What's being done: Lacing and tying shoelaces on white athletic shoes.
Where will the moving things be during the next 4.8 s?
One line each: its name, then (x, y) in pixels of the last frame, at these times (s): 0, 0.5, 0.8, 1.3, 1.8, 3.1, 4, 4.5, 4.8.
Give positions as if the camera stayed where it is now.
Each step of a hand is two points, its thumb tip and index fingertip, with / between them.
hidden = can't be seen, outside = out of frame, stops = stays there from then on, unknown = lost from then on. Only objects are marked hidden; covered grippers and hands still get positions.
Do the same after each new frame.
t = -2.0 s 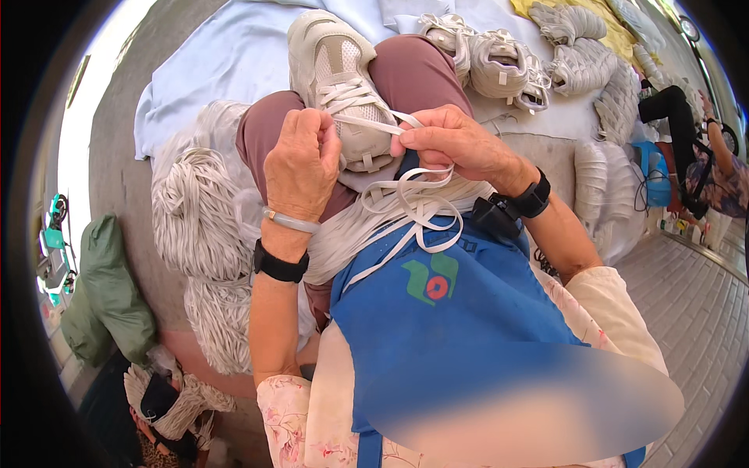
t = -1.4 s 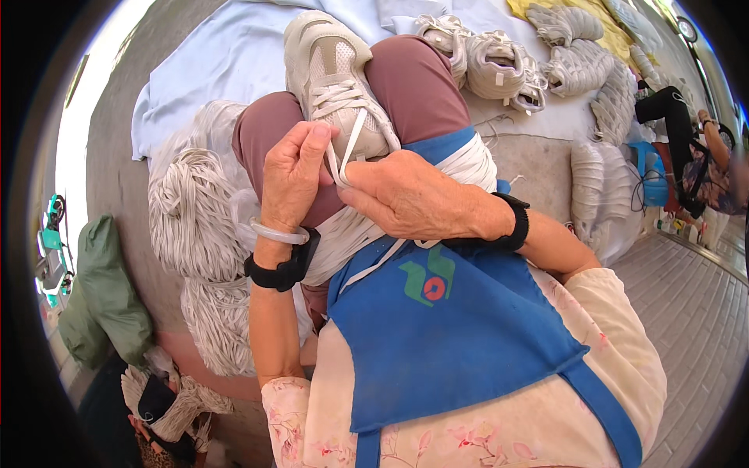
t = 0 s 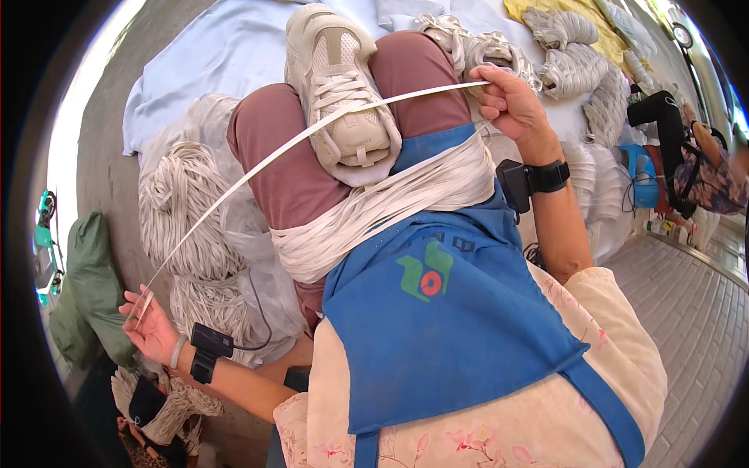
left hand: (124, 326)/(128, 328) (111, 344)/(105, 326) (228, 206)/(231, 181) (301, 143)/(301, 138) (297, 123)/(298, 127) (304, 110)/(308, 113) (312, 108)/(311, 113) (334, 130)/(309, 110) (317, 131)/(303, 109)
right hand: (480, 68)/(472, 74) (493, 61)/(493, 58) (427, 170)/(432, 164) (428, 142)/(433, 138) (440, 154)/(437, 146) (414, 111)/(412, 108) (389, 92)/(392, 94) (390, 119)/(398, 87) (390, 115)/(385, 95)

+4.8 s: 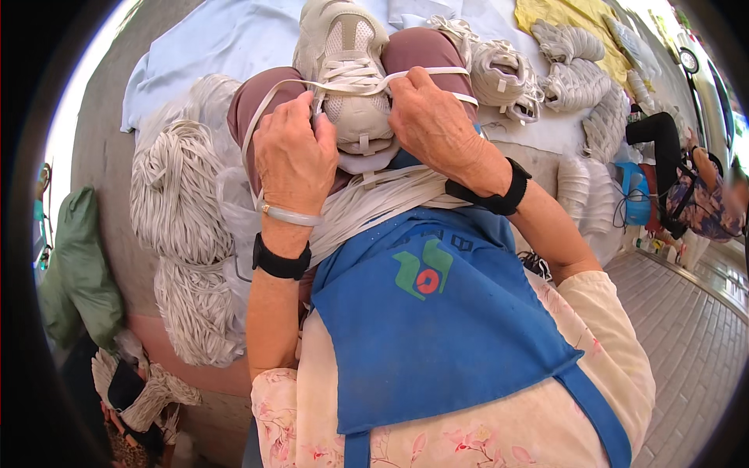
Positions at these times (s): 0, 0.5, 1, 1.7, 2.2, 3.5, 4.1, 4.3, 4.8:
left hand: (322, 117)/(311, 94) (320, 104)/(328, 90) (348, 108)/(350, 102) (370, 194)/(376, 182) (336, 114)/(335, 104) (341, 109)/(343, 103) (343, 108)/(340, 98) (340, 105)/(339, 98) (371, 121)/(376, 107)
right hand: (397, 109)/(394, 89) (396, 112)/(389, 93) (387, 105)/(388, 98) (405, 245)/(402, 237) (372, 102)/(365, 91) (375, 111)/(377, 102) (381, 115)/(383, 107) (381, 114)/(380, 108) (405, 109)/(408, 103)

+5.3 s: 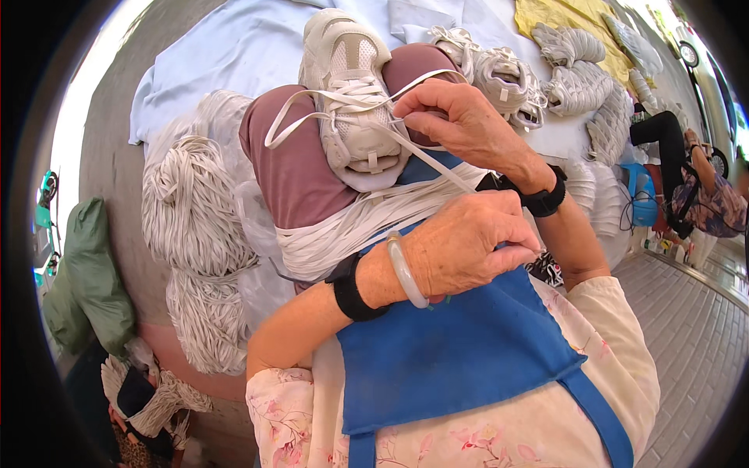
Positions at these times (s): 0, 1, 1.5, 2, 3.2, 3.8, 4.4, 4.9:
white flat shoelace: (360, 105) (356, 99) (352, 99) (350, 91) (362, 111) (361, 115) (358, 115) (351, 101)
left hand: (523, 254)/(525, 247) (349, 120)/(340, 118) (343, 120)/(340, 116) (349, 121)/(348, 113) (77, 335)/(70, 321) (111, 318)/(107, 305) (300, 153)/(302, 139) (318, 104)/(314, 98)
right hand: (409, 119)/(402, 117) (378, 118)/(380, 114) (375, 119)/(372, 112) (376, 126)/(369, 111) (461, 99)/(450, 134) (522, 79)/(526, 94) (393, 122)/(397, 115) (387, 117)/(394, 112)

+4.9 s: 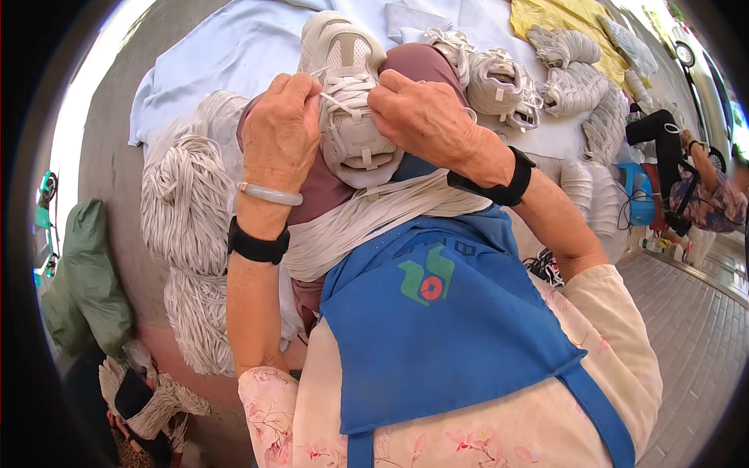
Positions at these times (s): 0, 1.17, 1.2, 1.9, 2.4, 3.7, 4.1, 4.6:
white flat shoelace: (348, 102) (353, 106) (353, 104) (360, 111) (355, 106) stops
left hand: (316, 104)/(312, 98) (328, 127)/(334, 115) (328, 126)/(334, 115) (339, 129)/(339, 122) (342, 121)/(342, 116) (326, 121)/(325, 109) (319, 152)/(315, 149) (324, 142)/(316, 146)

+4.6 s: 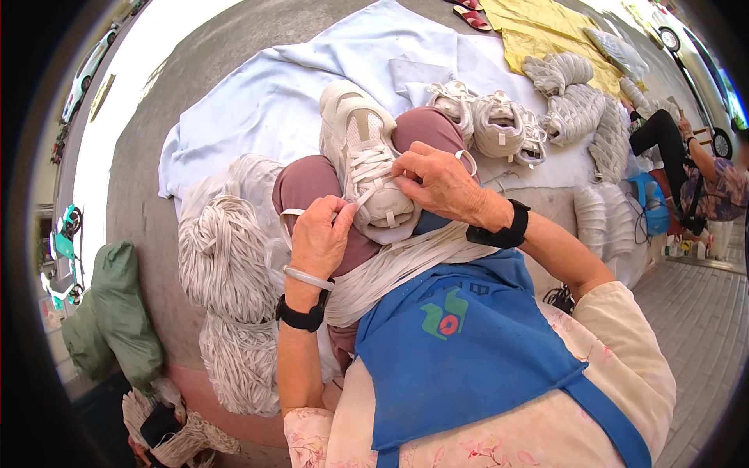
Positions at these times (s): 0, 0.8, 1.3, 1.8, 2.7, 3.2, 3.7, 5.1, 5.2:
white flat shoelace: (371, 175) (370, 171) (370, 167) (367, 158) (377, 179) (377, 181) (376, 179) stops
left hand: (349, 205)/(342, 208) (352, 193)/(344, 189) (362, 190)/(356, 184) (363, 186)/(360, 182) (351, 207)/(360, 194) (347, 217)/(351, 213) (339, 199)/(336, 197) (340, 184)/(340, 186) (339, 185)/(341, 187)
right hand: (401, 179)/(401, 175) (394, 181)/(394, 175) (394, 182)/(394, 178) (388, 185)/(391, 179) (438, 179)/(436, 172) (447, 165)/(442, 153) (460, 194)/(460, 184) (418, 165)/(416, 164) (418, 165)/(416, 164)

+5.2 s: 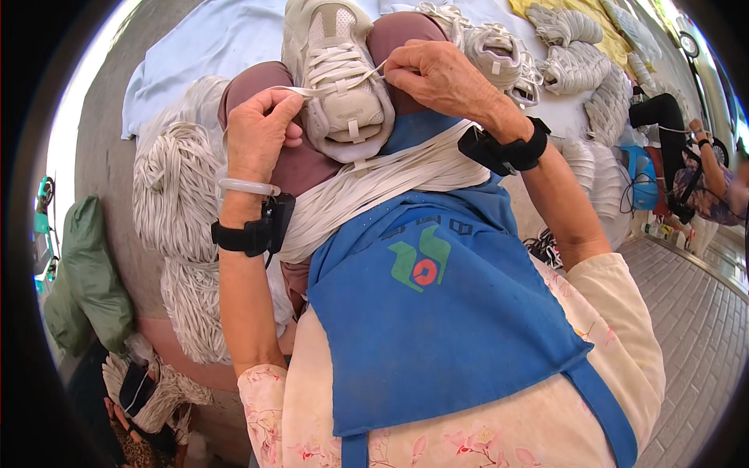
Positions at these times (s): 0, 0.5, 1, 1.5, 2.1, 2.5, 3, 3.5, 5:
white flat shoelace: (339, 82) (340, 78) (342, 75) (337, 72) (331, 74) (334, 78) (342, 82) (346, 93) (347, 99)
left hand: (296, 93)/(298, 97) (301, 88)/(306, 94) (322, 116)/(297, 91) (307, 105)/(308, 86) (342, 137)/(336, 128) (376, 178)/(374, 168) (366, 166)/(383, 195) (421, 221)/(416, 240) (363, 132)/(370, 148)
right hand: (395, 71)/(392, 72) (384, 78)/(390, 77) (384, 100)/(392, 85) (384, 97)/(377, 83) (360, 106)/(354, 104) (378, 150)/(387, 167) (407, 172)/(412, 188) (386, 123)/(400, 136) (380, 157)/(373, 161)

